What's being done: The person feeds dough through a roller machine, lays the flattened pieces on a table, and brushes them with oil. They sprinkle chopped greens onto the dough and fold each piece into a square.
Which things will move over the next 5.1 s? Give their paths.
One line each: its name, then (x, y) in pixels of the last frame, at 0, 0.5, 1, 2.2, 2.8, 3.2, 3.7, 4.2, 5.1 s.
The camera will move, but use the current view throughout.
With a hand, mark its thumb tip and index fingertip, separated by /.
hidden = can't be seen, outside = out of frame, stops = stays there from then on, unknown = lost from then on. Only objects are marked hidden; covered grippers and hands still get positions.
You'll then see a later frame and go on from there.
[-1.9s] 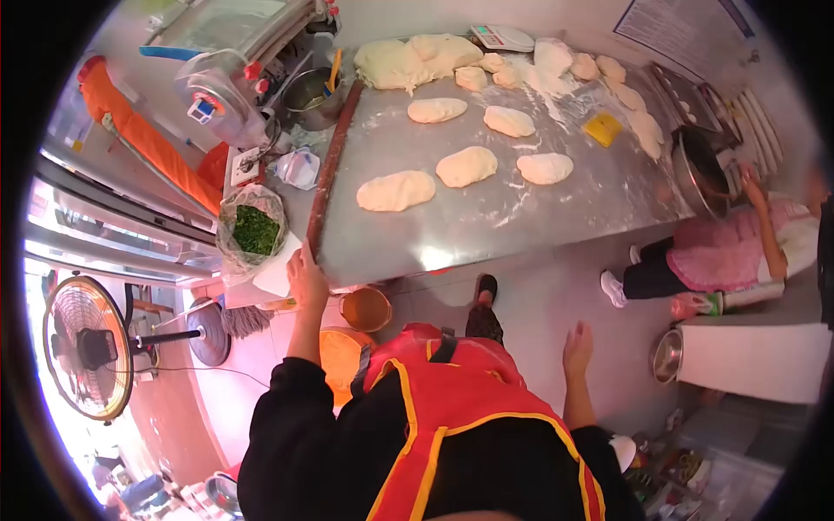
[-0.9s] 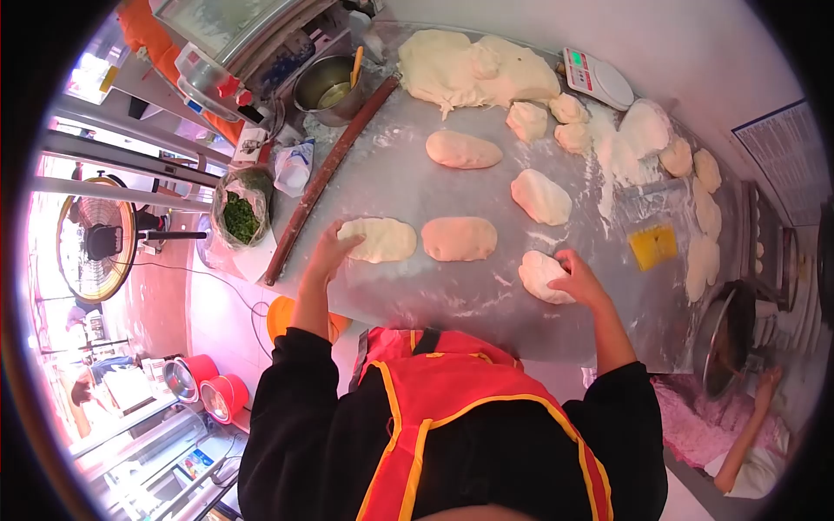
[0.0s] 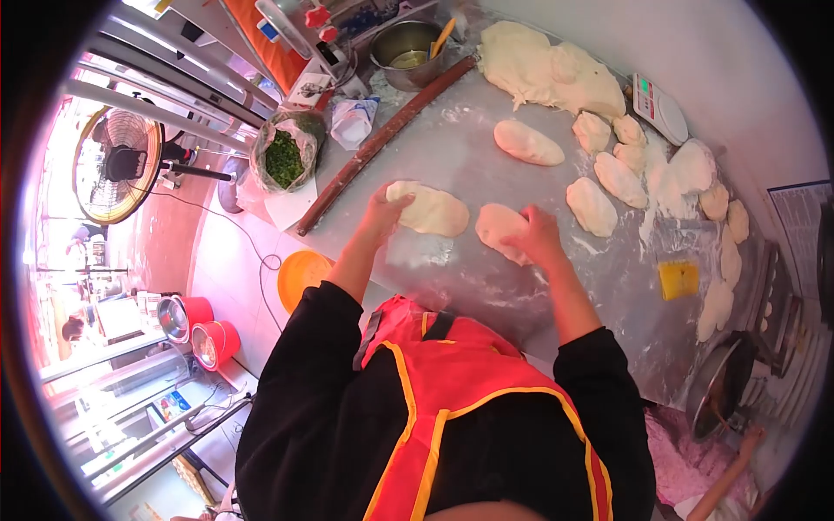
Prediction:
long oval dough piece: (427, 208) (427, 129) outside outside outside outside outside (391, 24) (389, 30)
oval dough piece: (506, 232) (536, 227) stops
left hand: (413, 193)/(413, 182) (414, 111)/(423, 92) outside outside outside outside outside outside outside
right hand: (508, 240)/(522, 211) (424, 152)/(444, 122) (396, 84)/(416, 69) (342, 69)/(341, 75) outside (392, 3)/outside (401, 27)/(420, 14) (411, 20)/(404, 18) (428, 58)/(428, 53)

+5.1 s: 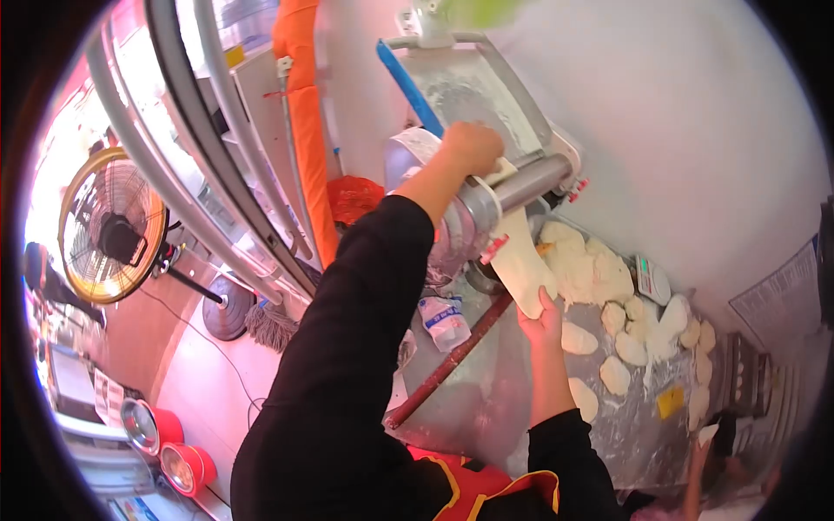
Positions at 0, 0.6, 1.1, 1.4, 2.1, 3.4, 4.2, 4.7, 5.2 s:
long oval dough piece: (519, 254) (511, 262) (519, 275) (520, 286) (515, 329) (504, 424) stops
oval dough piece: (584, 400) (584, 400) (584, 400) (584, 400) (584, 400) (582, 400) (592, 274) (493, 145) (500, 158)
left hand: (495, 170)/(494, 158) (525, 136)/(523, 119) (518, 286)/(531, 284) (498, 240)/(522, 233) (513, 263)/(539, 262) (483, 413)/(474, 399) (585, 255)/(591, 246) (492, 149)/(488, 140) (497, 163)/(486, 150)
right hand: (545, 287)/(537, 277) (556, 311)/(551, 303) (587, 325)/(580, 313) (586, 340)/(585, 325) (592, 401)/(589, 384) (588, 410)/(602, 401) (616, 337)/(624, 316) (586, 339)/(589, 327) (537, 233)/(525, 229)

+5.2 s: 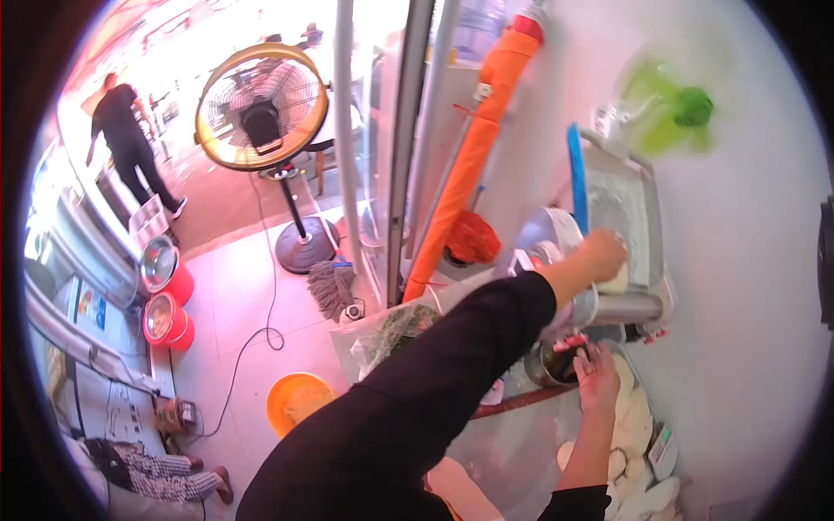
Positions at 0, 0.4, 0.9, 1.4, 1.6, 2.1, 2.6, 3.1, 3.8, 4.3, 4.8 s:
oval dough piece: (615, 274) (617, 277) (615, 281) (614, 287) (590, 339) (589, 344) (588, 350) (590, 357) (590, 377) (584, 389) (568, 402)
left hand: (611, 276)/(608, 261) (613, 270)/(612, 262) (610, 277)/(612, 265) (611, 281)/(612, 264) (609, 285)/(610, 266) (609, 284)/(608, 266) (607, 287)/(608, 268) (606, 288)/(611, 273) (568, 412)/(566, 418) (596, 362)/(606, 347) (590, 326)/(609, 332)
right hand: (608, 350)/(600, 343) (613, 329)/(593, 316) (609, 325)/(596, 316) (602, 330)/(589, 323) (597, 336)/(587, 332) (592, 356)/(588, 348) (588, 378)/(585, 370) (590, 401)/(590, 390) (601, 430)/(601, 418) (593, 452)/(592, 439) (569, 469)/(571, 459)

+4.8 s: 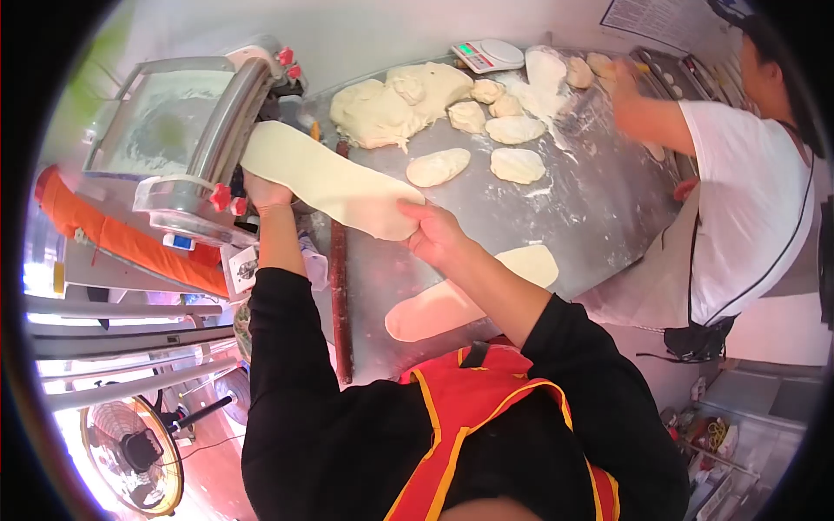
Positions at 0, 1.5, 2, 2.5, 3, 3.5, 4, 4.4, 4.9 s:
oval dough piece: (332, 182) (441, 250) (434, 246) stops
oval dough piece: (517, 164) (514, 166) (509, 159) (284, 88) (164, 126) (194, 127) (202, 123) (204, 124) (218, 117)
left hand: (247, 156)/(257, 132) (369, 267)/(367, 265) (473, 210)/(472, 209) (241, 96)/(254, 84) (165, 138)/(159, 130) (183, 139)/(178, 132) (194, 136)/(183, 137) stops
right hand: (401, 201)/(395, 191) (532, 167)/(541, 166) (516, 154)/(523, 150) (334, 97)/(345, 68) (353, 172)/(353, 149) (264, 140)/(268, 139) (259, 114)/(249, 129) (260, 128)/(252, 139) (258, 129)/(250, 139)

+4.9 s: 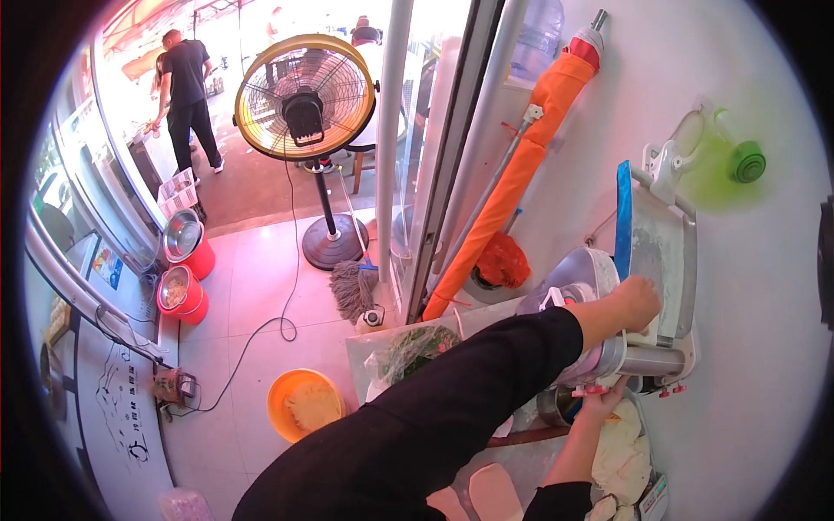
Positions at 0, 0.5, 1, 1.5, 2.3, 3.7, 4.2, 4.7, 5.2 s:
oval dough piece: (644, 332) (607, 384) (604, 390) (605, 398) (603, 407) (588, 464) (539, 491) (534, 486) (534, 486)
tapered oval dough piece: (557, 492) (557, 492) (557, 492) (557, 492) (557, 492) (557, 492) (569, 496) (581, 500) (594, 504)
left hand: (640, 335)/(639, 312) (640, 337)/(637, 314) (637, 338)/(635, 319) (639, 337)/(638, 318) (582, 450)/(588, 456) (620, 476)/(634, 482) (546, 484)/(553, 479) (537, 483)/(556, 473) (535, 511)/(555, 493)
right hand: (626, 372)/(617, 360) (610, 382)/(603, 375) (604, 406)/(604, 398) (605, 429)/(604, 421) (619, 463)/(620, 454) (573, 497)/(567, 487) outside (575, 512)/(579, 512) (610, 511)/(616, 512)

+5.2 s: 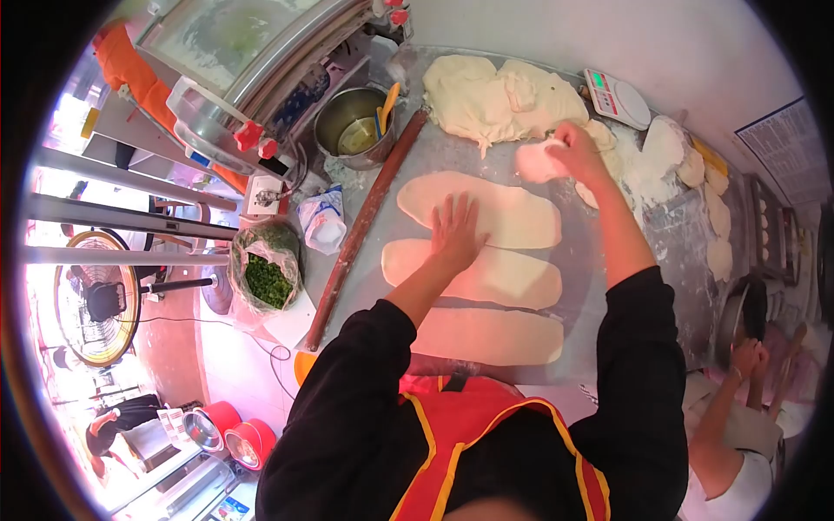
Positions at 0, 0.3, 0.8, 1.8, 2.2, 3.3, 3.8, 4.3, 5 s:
tapered oval dough piece: (542, 160) (547, 148) outside (262, 32) (265, 35) (324, 85) (327, 92) (330, 97) (350, 97)
left hand: (484, 234)/(473, 200) (495, 190)/(503, 188) outside (234, 46)/(242, 34) (238, 38)/(244, 21) (248, 38)/(247, 27) (252, 44)/(251, 34) (250, 45)/(247, 38) (356, 182)/(379, 178)
right hand: (549, 151)/(558, 146) (546, 127)/(556, 118) (342, 38)/(363, 26) (336, 67)/(343, 69) (339, 50)/(324, 55) (329, 72)/(331, 64) (347, 92)/(348, 82) (369, 108)/(374, 97) (408, 111)/(408, 98)

